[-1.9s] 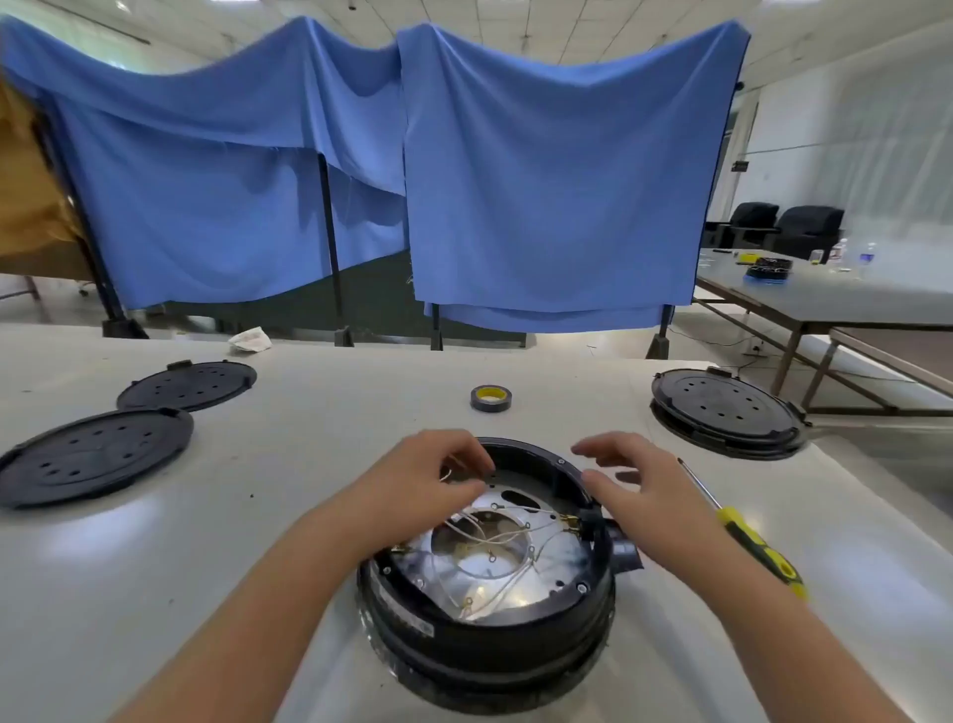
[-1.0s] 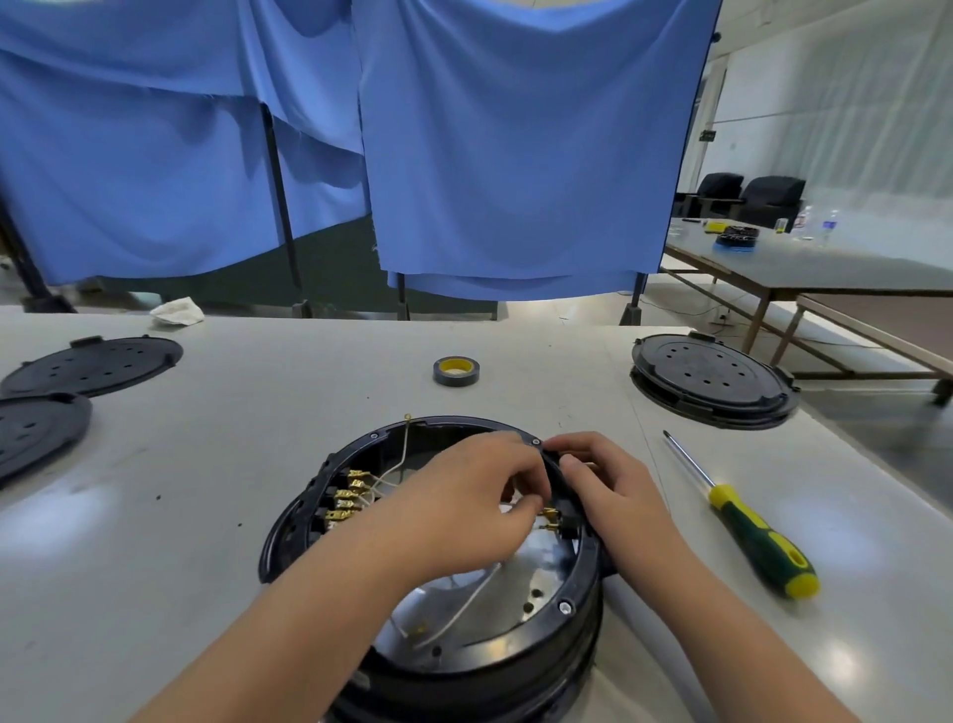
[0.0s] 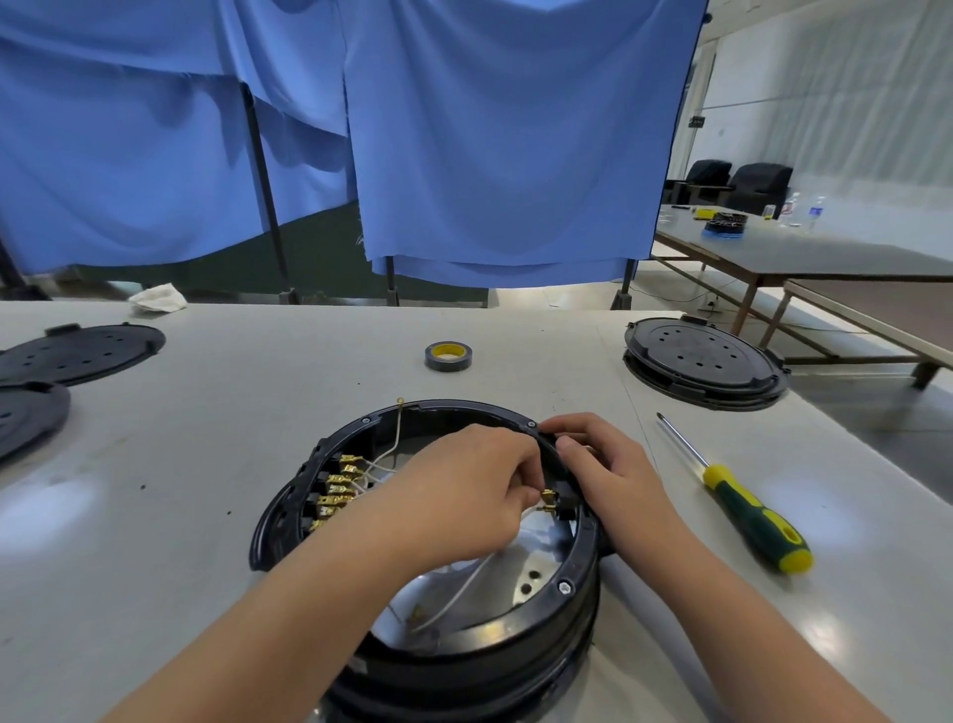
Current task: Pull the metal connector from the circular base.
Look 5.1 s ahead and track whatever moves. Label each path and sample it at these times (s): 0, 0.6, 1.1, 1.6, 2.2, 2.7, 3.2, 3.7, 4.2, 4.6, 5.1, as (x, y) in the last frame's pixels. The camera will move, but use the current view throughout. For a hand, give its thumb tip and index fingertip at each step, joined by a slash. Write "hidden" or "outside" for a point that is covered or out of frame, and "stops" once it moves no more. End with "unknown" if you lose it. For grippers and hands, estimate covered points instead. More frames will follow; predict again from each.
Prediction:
short white wire with metal connector: (543, 498) (534, 494) (527, 490) (498, 448) (512, 381) (544, 412) (562, 416) (590, 422) stops
short white wire with metal connector: (503, 488) (503, 488) (503, 488) (503, 488) (503, 488) (503, 488) (503, 488) (536, 493) (540, 495) hidden hidden
left hand: (541, 482)/(545, 485) (544, 470)/(551, 467) (518, 491)/(526, 496) (531, 405)/(537, 400) (502, 364)/(487, 336) (455, 454)/(450, 386) (457, 455)/(447, 385) (530, 481)/(534, 474) (535, 480)/(546, 485) (532, 469)/(536, 492) (533, 465)/(562, 468)
right hand: (558, 441)/(537, 430) (559, 442)/(536, 429) (558, 443)/(535, 430) (555, 439)/(534, 428) (533, 416)/(531, 411) (575, 415)/(566, 420) (538, 430)/(525, 412) (544, 454)/(527, 416) stops

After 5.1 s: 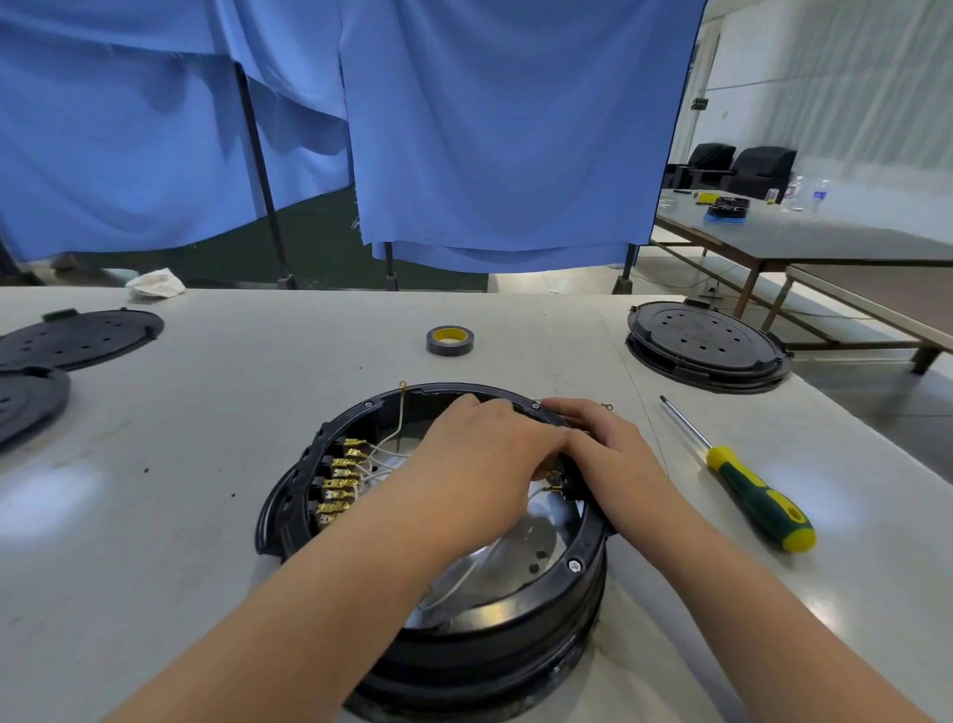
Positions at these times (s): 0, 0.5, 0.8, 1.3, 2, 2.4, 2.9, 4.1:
short white wire with metal connector: hidden hidden (545, 469) (524, 388) (555, 402) (550, 400) hidden hidden
long bent white wire with connector: (479, 558) (479, 558) (479, 558) (479, 558) (479, 558) (479, 558) (479, 558) (450, 562)
left hand: (538, 446)/(567, 449) (533, 444)/(555, 451) (542, 437)/(548, 442) (523, 353)/(517, 356) (459, 427)/(459, 371) (455, 429)/(456, 366) (489, 425)/(470, 389) (529, 454)/(531, 460)
right hand: (553, 432)/(534, 399) (554, 431)/(533, 398) (555, 429)/(534, 398) (535, 405)/(523, 403) (577, 407)/(571, 415) (567, 391)/(548, 390) (546, 433)/(512, 392) (555, 442)/(515, 408)

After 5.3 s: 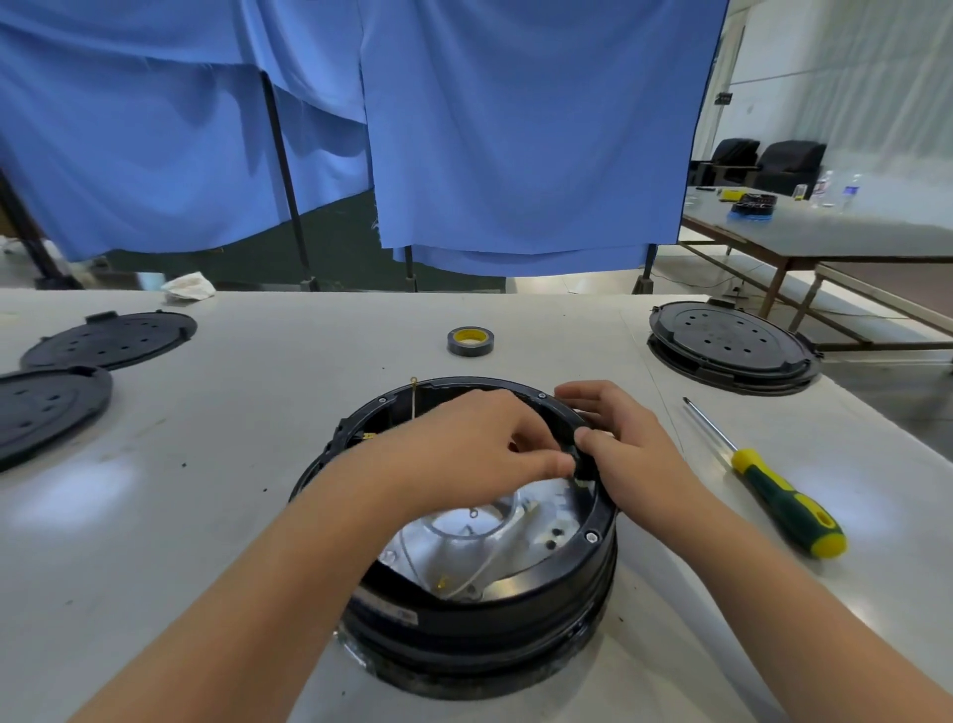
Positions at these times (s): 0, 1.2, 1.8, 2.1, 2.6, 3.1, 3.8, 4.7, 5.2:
round black appliance base: (465, 531) (488, 533) (492, 537) stops
thin white wire with metal connector: hidden (388, 446) (384, 452) (385, 454) (393, 449) (541, 334) hidden (591, 406) (591, 406)
curved white wire with metal connector: hidden hidden hidden hidden hidden (465, 491) (465, 491) (409, 474) (403, 479)
left hand: (579, 457)/(569, 468) (371, 422)/(415, 405) (372, 418)/(411, 402) (371, 417)/(410, 402) (372, 419)/(410, 399) (401, 428)/(414, 400) (399, 427)/(416, 403) (383, 425)/(415, 402) (385, 421)/(414, 397)
right hand: (579, 435)/(551, 391) (394, 434)/(379, 436) (384, 441)/(377, 443) (384, 440)/(382, 444) (396, 438)/(397, 443) (519, 314)/(518, 312) (560, 420)/(560, 423) (389, 455)/(381, 466) (379, 459)/(377, 471)

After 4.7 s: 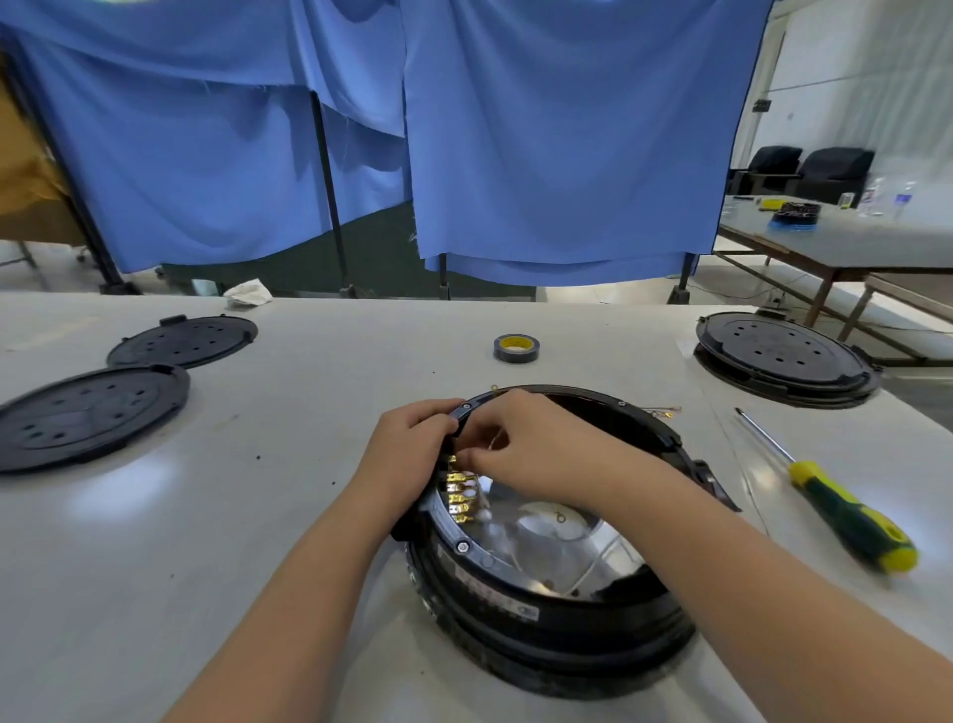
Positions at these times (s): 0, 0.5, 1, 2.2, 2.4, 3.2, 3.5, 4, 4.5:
curved white wire with metal connector: (476, 471) (471, 475) (472, 475) (689, 370) (699, 383) (665, 408) (663, 409) stops
white wire with ring terminal: hidden hidden hidden (518, 475) (518, 475) (518, 475) (518, 475) (480, 490) (475, 491)
right hand: (457, 452)/(450, 462) (447, 456)/(445, 467) (451, 455)/(454, 464) (670, 279)/(663, 284) (690, 315)/(684, 319) (682, 384)/(674, 395) (515, 374)/(509, 381) (445, 481)/(442, 481) (446, 476)/(455, 488)

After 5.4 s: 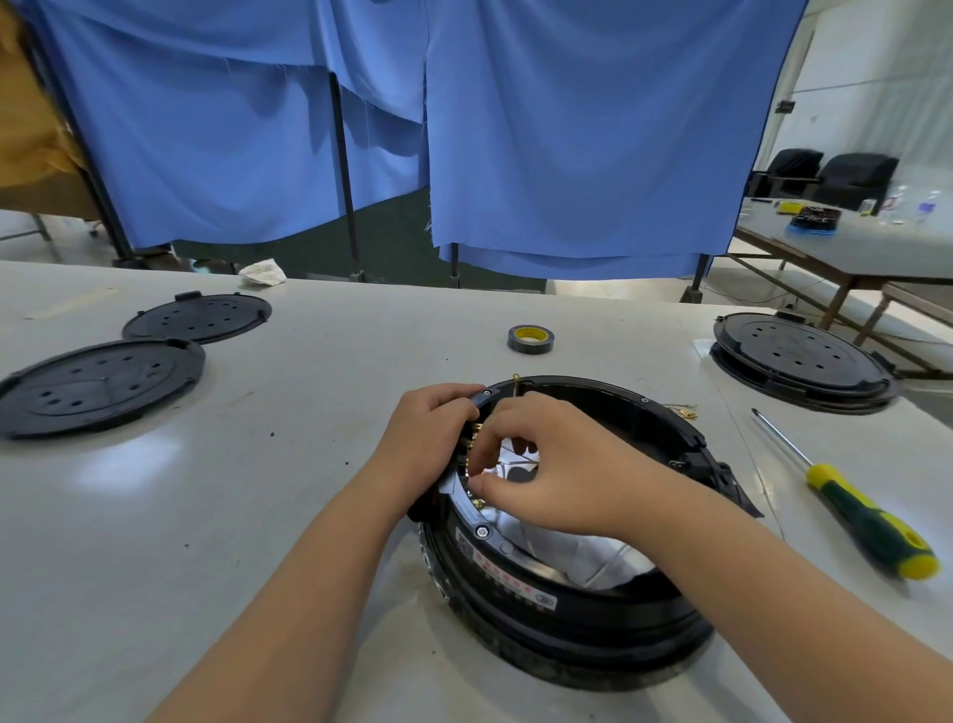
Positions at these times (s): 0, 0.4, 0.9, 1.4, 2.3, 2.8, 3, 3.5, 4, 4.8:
white wire with ring terminal: (503, 465) (492, 484) (492, 486) (492, 484) (522, 420) (682, 398) (677, 407) hidden hidden (703, 421)
right hand: (470, 483)/(468, 481) (462, 488)/(468, 494) (462, 490)/(474, 497) (462, 490)/(477, 498) (527, 420)/(537, 418) (666, 392)/(663, 391) (653, 415)/(654, 416) (663, 390)/(649, 379) (536, 429)/(526, 428) (480, 441)/(485, 453)

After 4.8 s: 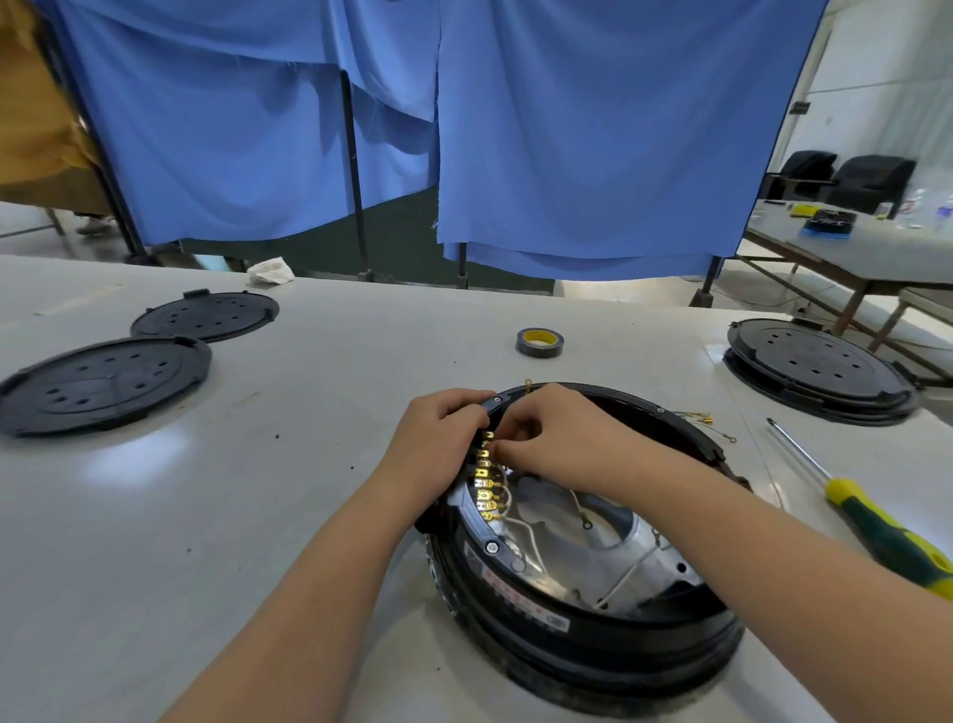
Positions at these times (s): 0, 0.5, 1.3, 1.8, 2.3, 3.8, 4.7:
white wire with brass terminals: (566, 489) (565, 494) (550, 496) (545, 501) (549, 501) (551, 502) (568, 513)
right hand: (488, 449)/(493, 461) (492, 446)/(493, 462) (499, 463)/(494, 473) (495, 467)/(505, 474) (492, 467)/(503, 470) (509, 452)/(515, 469) (503, 488)/(529, 496)

